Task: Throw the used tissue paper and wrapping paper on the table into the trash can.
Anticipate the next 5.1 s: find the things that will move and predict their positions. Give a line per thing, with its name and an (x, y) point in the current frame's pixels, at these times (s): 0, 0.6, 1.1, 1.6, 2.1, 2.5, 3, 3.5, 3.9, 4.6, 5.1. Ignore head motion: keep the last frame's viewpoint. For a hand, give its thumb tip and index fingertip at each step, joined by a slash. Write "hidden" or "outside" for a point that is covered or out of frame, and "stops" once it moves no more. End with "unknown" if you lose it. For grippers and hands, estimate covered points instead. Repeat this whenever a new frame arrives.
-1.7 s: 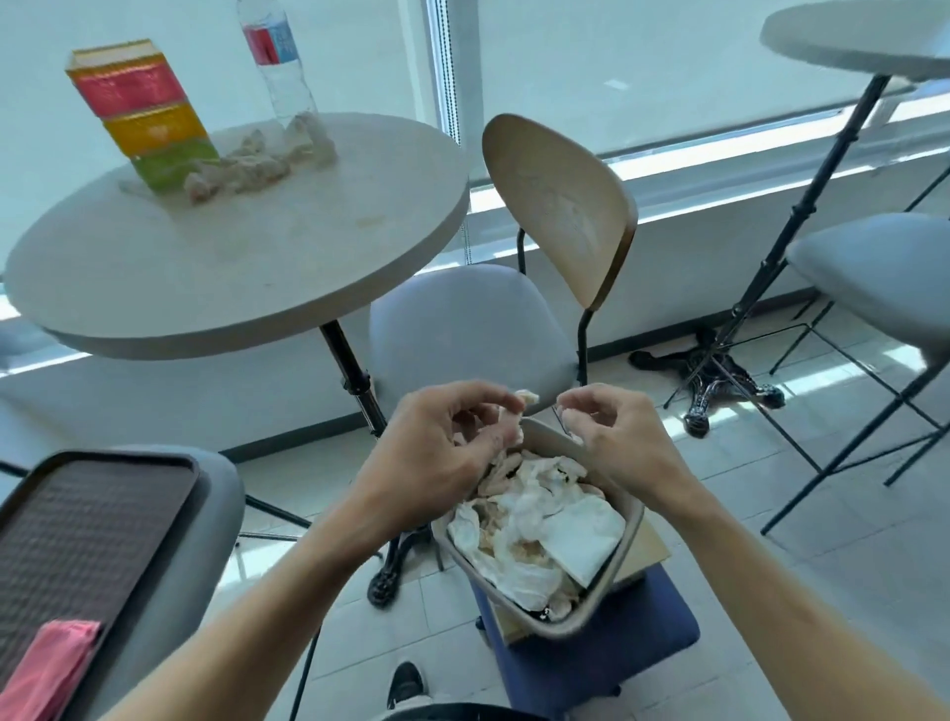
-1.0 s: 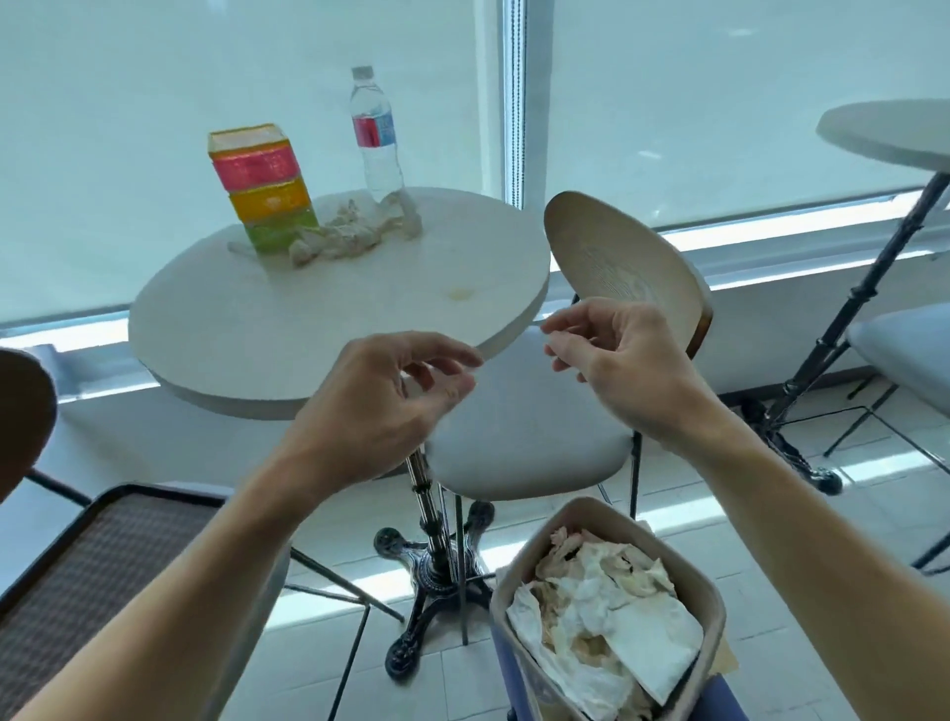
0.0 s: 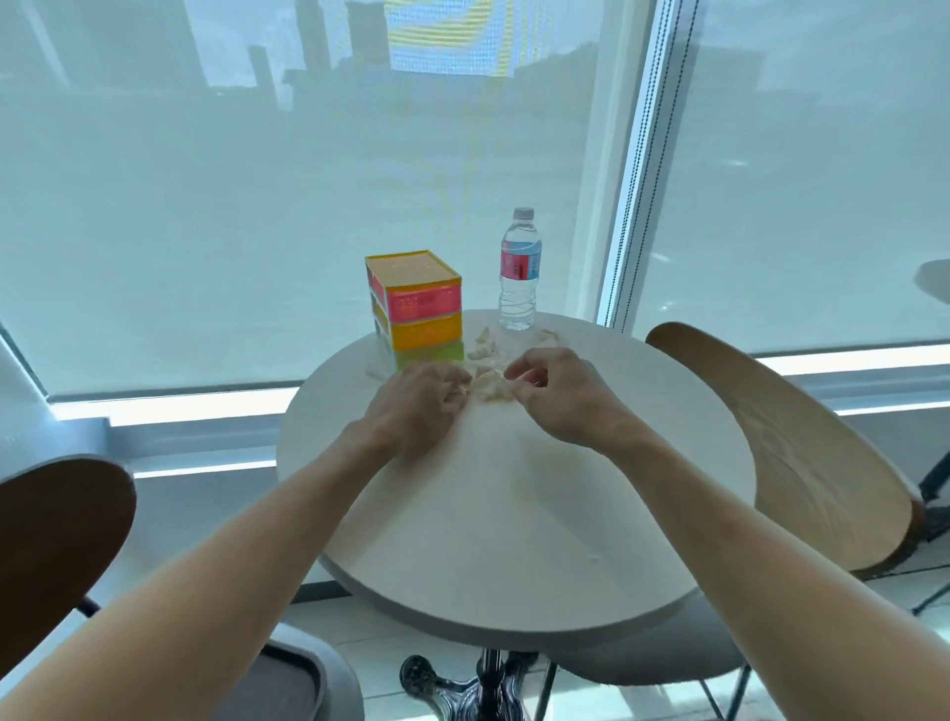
small crumpled tissue wad: (465, 387) (432, 392) (539, 444) (839, 612) outside outside hidden hidden hidden hidden hidden
crumpled stained tissue piece: (496, 387) (501, 380) (640, 355) (908, 593) outside outside hidden hidden hidden hidden hidden
thin paper wrapper strip: (377, 373) (377, 373) (377, 373) (377, 373) (377, 373) (377, 373) hidden hidden hidden (430, 368) (439, 388)
long stained white tissue: (540, 342) (540, 342) (540, 342) (540, 342) (540, 342) (540, 342) (540, 342) (540, 342) (540, 342) (519, 357) (474, 328)
left hand: (463, 390)/(473, 377) (438, 394)/(441, 389) (555, 443)/(552, 437) (854, 622)/(853, 602) outside outside (792, 585)/(807, 548) (468, 376)/(475, 358) (453, 359)/(456, 375) (429, 301)/(442, 294) (475, 323)/(470, 289)
right hand: (517, 381)/(503, 377) (516, 378)/(502, 369) (648, 349)/(637, 344) (910, 589)/(891, 575) outside outside/(884, 672) (843, 495)/(830, 481) (652, 368)/(638, 360) (573, 359)/(563, 354) (560, 355)/(547, 347) (494, 301)/(482, 299)

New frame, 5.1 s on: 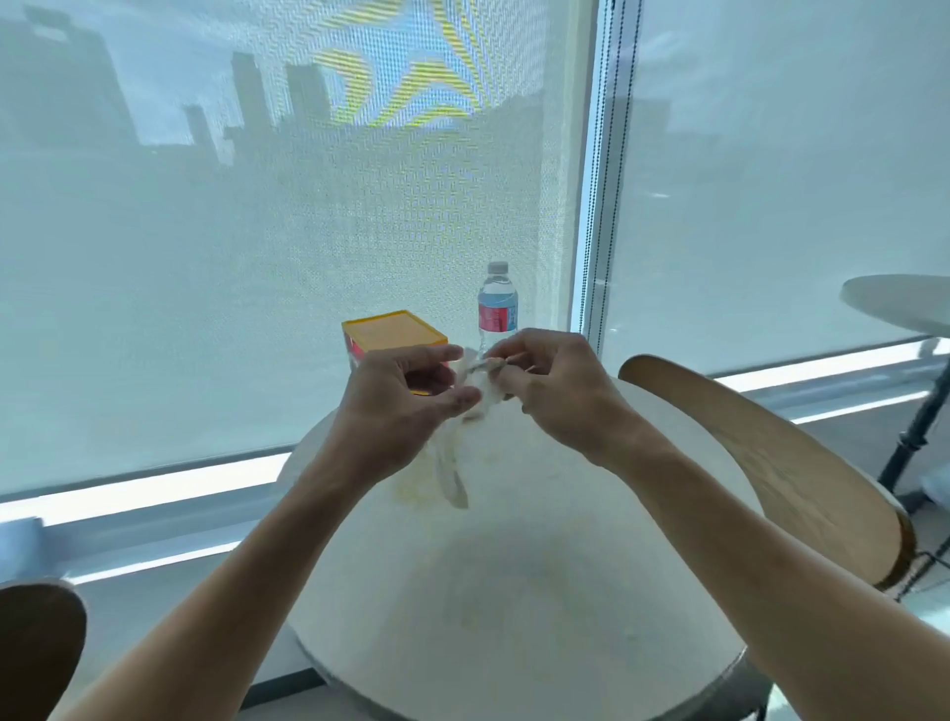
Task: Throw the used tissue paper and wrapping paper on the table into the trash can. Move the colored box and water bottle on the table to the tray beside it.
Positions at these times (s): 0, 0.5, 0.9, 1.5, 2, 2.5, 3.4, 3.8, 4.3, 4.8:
thin paper wrapper strip: (442, 461) (398, 466) (377, 464) (461, 492) (774, 633) outside hidden hidden hidden hidden
long stained white tissue: (472, 394) (421, 439) (400, 439) (474, 452) (719, 552) outside outside outside hidden hidden
small crumpled white tissue: (471, 400) (471, 400) (463, 400) (522, 394) (751, 493) outside hidden hidden hidden hidden
left hand: (478, 392)/(467, 356) (423, 364)/(419, 386) (401, 365)/(399, 384) (483, 375)/(481, 389) (763, 481)/(786, 485) outside outside (798, 667)/(775, 637) (425, 461)/(422, 461) (371, 378)/(357, 388)
right hand: (493, 366)/(481, 366) (477, 379)/(459, 372) (462, 412)/(459, 380) (517, 387)/(517, 397) (758, 481)/(747, 489) outside outside (752, 592)/(735, 589) (527, 438)/(525, 444) (464, 326)/(462, 361)

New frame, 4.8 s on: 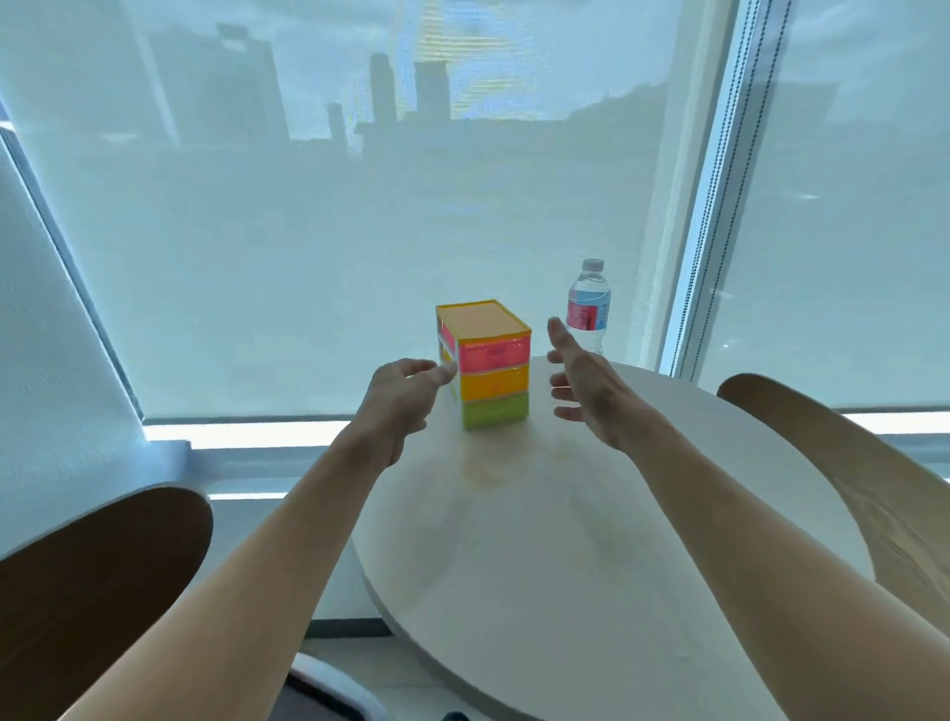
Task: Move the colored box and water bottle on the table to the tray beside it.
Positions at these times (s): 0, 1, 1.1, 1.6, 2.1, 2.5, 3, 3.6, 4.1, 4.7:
colorful mini drawer box: (484, 364) (479, 363) (467, 361) (318, 388) (7, 537) outside outside outside outside outside
left hand: (455, 360)/(442, 367) (443, 321)/(446, 382) (428, 318)/(433, 380) (244, 332)/(275, 407) outside outside outside outside outside outside
right hand: (549, 320)/(544, 355) (497, 312)/(494, 364) (488, 307)/(484, 362) (340, 313)/(338, 382) (27, 446)/(50, 524) outside outside outside outside outside

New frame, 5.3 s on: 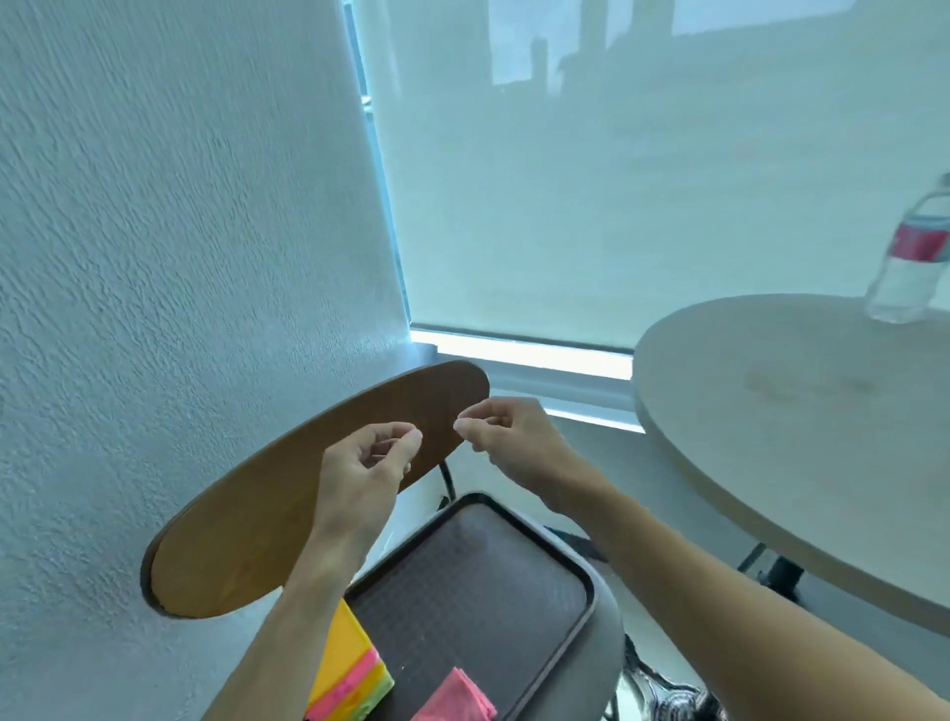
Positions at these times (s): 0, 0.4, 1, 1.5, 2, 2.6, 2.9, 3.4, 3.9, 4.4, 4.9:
clear plastic water bottle: (916, 251) (916, 251) (916, 251) (916, 251) (918, 249) (876, 243) (800, 252) (573, 319) (430, 482) (412, 563) (408, 585)
left hand: (416, 429)/(421, 431) (613, 323)/(617, 324) (865, 257)/(857, 254) (928, 288)/(876, 257) (928, 292)/(904, 271) (896, 281)/(868, 257) (824, 291)/(788, 264) (604, 362)/(561, 329) (462, 527)/(429, 498) (439, 589)/(415, 574) (425, 613)/(402, 595)
right hand: (457, 420)/(453, 427) (674, 307)/(664, 317) outside (939, 237)/outside (898, 255)/(921, 237) (859, 246)/(880, 223) (781, 256)/(801, 232) (552, 336)/(570, 299) (407, 513)/(427, 462) (406, 598)/(407, 554) (411, 618)/(404, 576)

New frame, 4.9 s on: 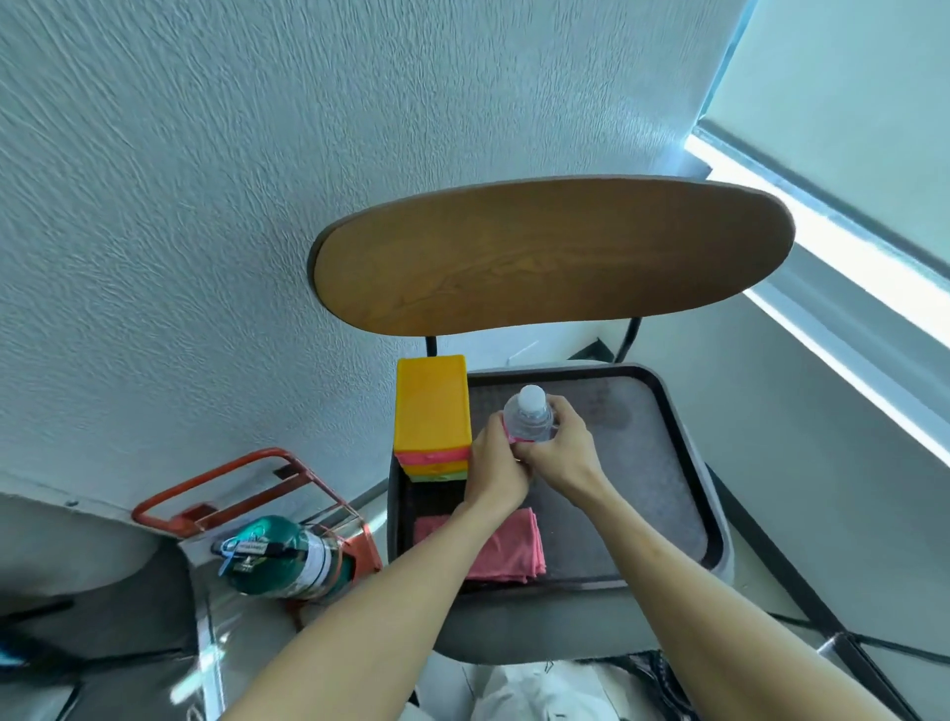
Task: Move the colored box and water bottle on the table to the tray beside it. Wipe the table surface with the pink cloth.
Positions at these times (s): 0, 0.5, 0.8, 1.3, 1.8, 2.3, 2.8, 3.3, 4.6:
clear plastic water bottle: (528, 419) (523, 427) (520, 414) (499, 378) (494, 369) (491, 369) (491, 369) (491, 369) hidden
folded pink cloth: (493, 547) (493, 547) (493, 547) (493, 547) (493, 547) (478, 549) (474, 551) (515, 541) hidden
left hand: (529, 452)/(517, 420) (482, 507)/(477, 481) (436, 506)/(426, 495) (429, 457)/(412, 428) (435, 456)/(417, 429) (435, 529)/(411, 500) (442, 547)/(426, 529) (477, 517)/(470, 504) unknown
right hand: (515, 449)/(529, 408) (513, 474)/(535, 438) (508, 447)/(519, 430) (491, 408)/(504, 391) (484, 402)/(496, 383) (511, 514)/(520, 493) (510, 554)/(528, 557) (567, 556)/(578, 557) unknown

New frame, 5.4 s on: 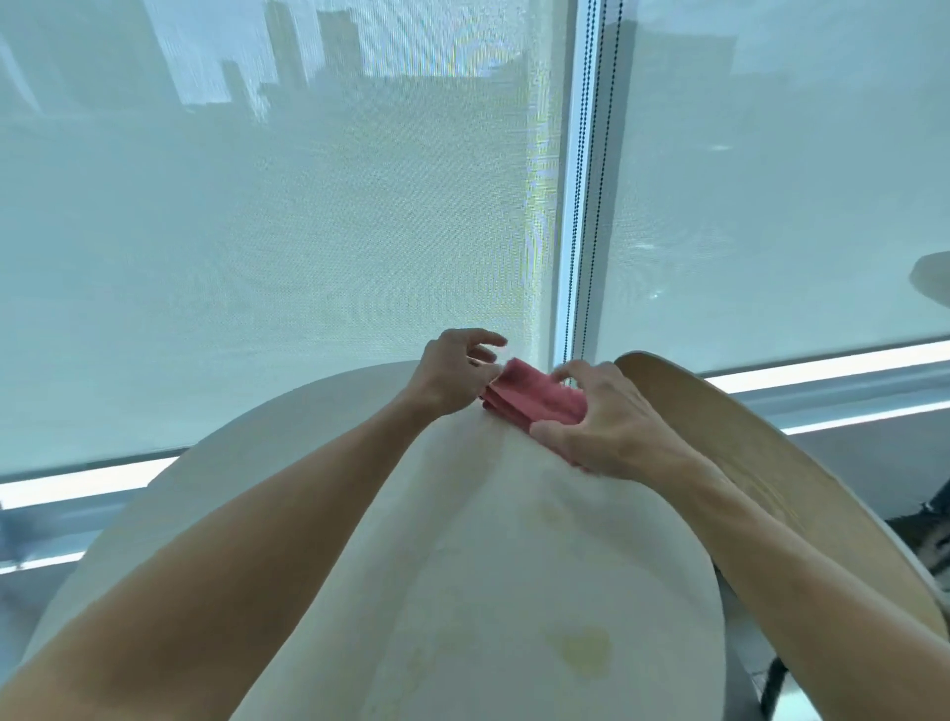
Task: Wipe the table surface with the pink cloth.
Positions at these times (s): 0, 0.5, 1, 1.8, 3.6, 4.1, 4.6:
folded pink cloth: (534, 401) (510, 385) (383, 392) (471, 365) (471, 380) (538, 421) (525, 548)
left hand: (498, 368)/(506, 346) (265, 429)/(279, 418) (229, 431)/(261, 421) (131, 473)/(186, 459) unknown
right hand: (537, 425)/(544, 381) (524, 386)/(513, 374) (389, 387)/(384, 383) (458, 346)/(465, 359) (478, 356)/(451, 353) (553, 423)/(522, 425) (537, 535)/(505, 540)

